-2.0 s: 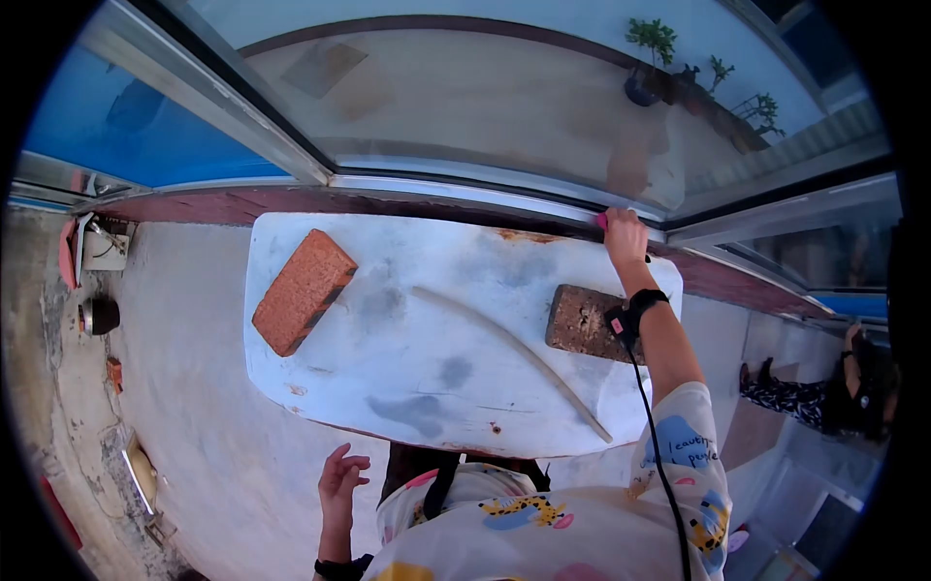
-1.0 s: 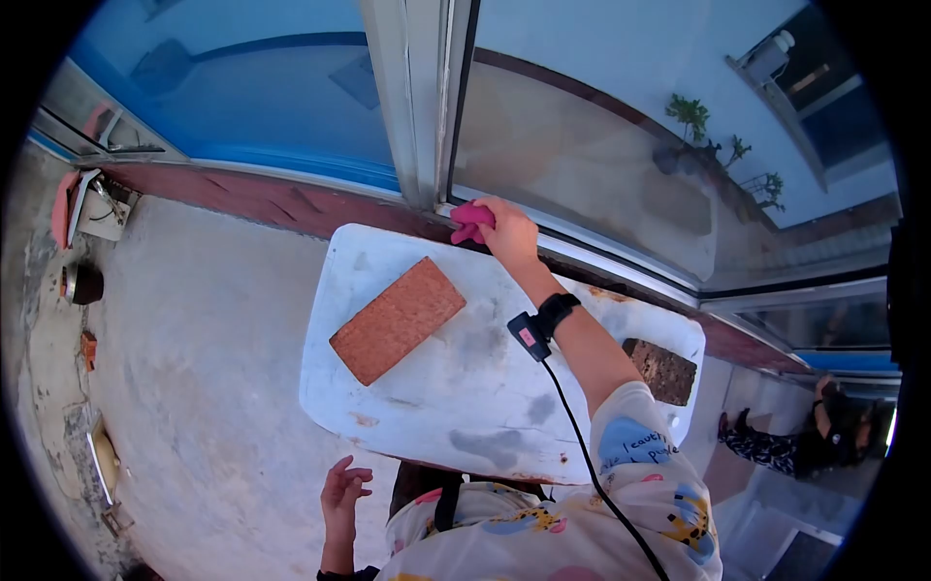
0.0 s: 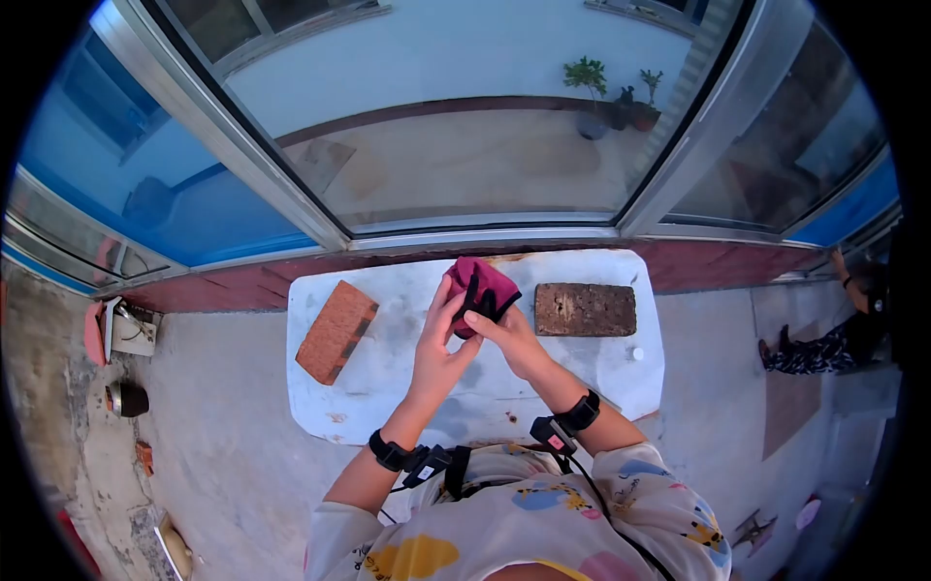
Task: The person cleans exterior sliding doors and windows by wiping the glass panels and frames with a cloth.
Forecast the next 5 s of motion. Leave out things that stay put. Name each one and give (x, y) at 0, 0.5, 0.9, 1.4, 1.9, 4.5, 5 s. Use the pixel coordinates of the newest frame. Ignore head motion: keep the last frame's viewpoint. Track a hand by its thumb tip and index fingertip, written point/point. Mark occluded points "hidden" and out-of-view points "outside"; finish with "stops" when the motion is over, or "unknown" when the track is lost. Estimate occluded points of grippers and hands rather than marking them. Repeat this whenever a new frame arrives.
pink cloth with black trim: (482, 293) (435, 309) (534, 280) (569, 308) (660, 338) hidden (794, 45)
left hand: (473, 332)/(460, 294) (358, 308)/(373, 284) (433, 330)/(439, 299) (563, 307)/(559, 290) (669, 347)/(654, 325) unknown
right hand: (479, 305)/(471, 292) (509, 284)/(474, 285) (540, 278)/(515, 269) (611, 277)/(609, 261) (692, 334)/(642, 317) unknown

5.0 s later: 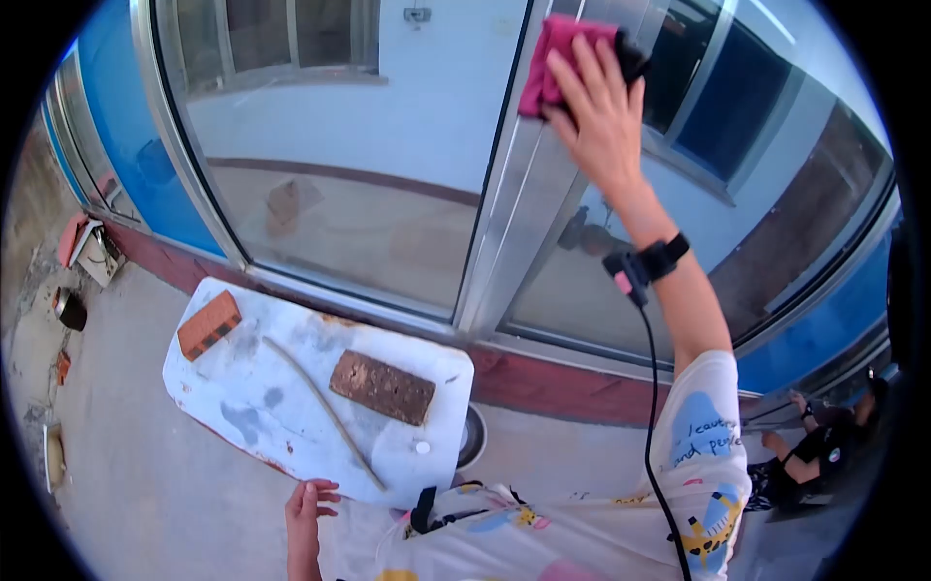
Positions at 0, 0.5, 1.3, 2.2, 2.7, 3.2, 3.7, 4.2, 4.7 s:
pink cloth with black trim: (577, 65) (499, 256) (474, 322) (518, 351) (556, 358) (552, 345) (586, 358) (498, 327) (622, 354)
left hand: (310, 473)/(329, 476) (317, 498)/(335, 502) (338, 511)/(357, 516) (359, 486)/(374, 494) (379, 472)/(392, 481) (374, 484)/(385, 492) (382, 479)/(395, 487) (371, 488)/(385, 495) (387, 477)/(398, 484)
right hand: (566, 72)/(566, 26) (504, 283)/(479, 268) (484, 339)/(478, 330) (522, 341)/(515, 340) (579, 358)/(575, 355) (539, 341)/(557, 347) (601, 358)/(601, 354) (494, 321)/(509, 325) (629, 347)/(632, 341)

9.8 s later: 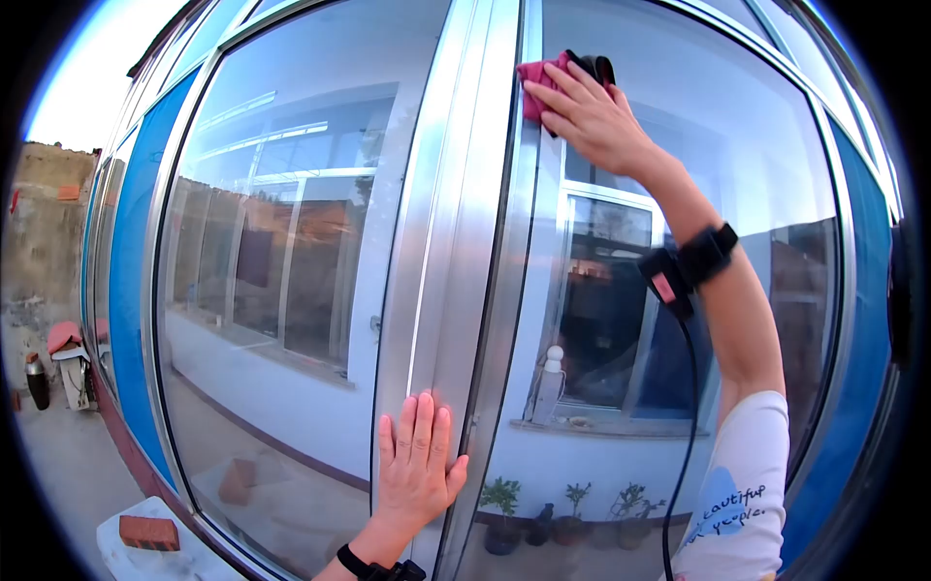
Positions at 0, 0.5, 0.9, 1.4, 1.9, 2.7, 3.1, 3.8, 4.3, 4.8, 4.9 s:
pink cloth with black trim: (561, 86) (808, 181) (698, 79) (718, 76) (820, 164) (745, 115) (837, 226) (801, 193) (799, 416) (819, 299) (832, 268)
left hand: (458, 460)/(439, 409) (456, 460)/(438, 412) (459, 458)/(434, 411) (466, 457)/(439, 411) (459, 459)/(434, 412) (459, 461)/(441, 415) (458, 462)/(442, 417) (462, 461)/(444, 417) (465, 462)/(454, 418) stops
right hand: (561, 145)/(545, 107) (799, 187)/(807, 171) (652, 78)/(652, 51) (726, 93)/(722, 74) (803, 153)/(803, 144) (757, 140)/(761, 111) (817, 196)/(826, 188) (800, 212)/(806, 183) (787, 428)/(794, 400) (819, 305)/(822, 275) (830, 264)/(832, 236)

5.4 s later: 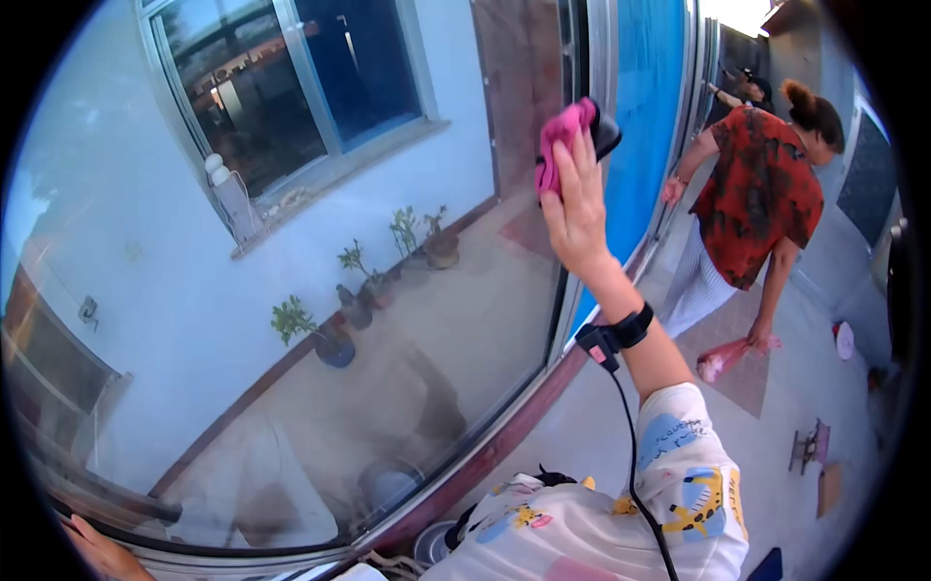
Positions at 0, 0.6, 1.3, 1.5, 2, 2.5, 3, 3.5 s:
pink cloth with black trim: (573, 145) (528, 342) (566, 273) (597, 130) hidden hidden (569, 287) (501, 408)
right hand: (542, 207)/(553, 165) (530, 331)/(537, 329) (560, 286)/(576, 265) (586, 135)/(596, 102) unknown

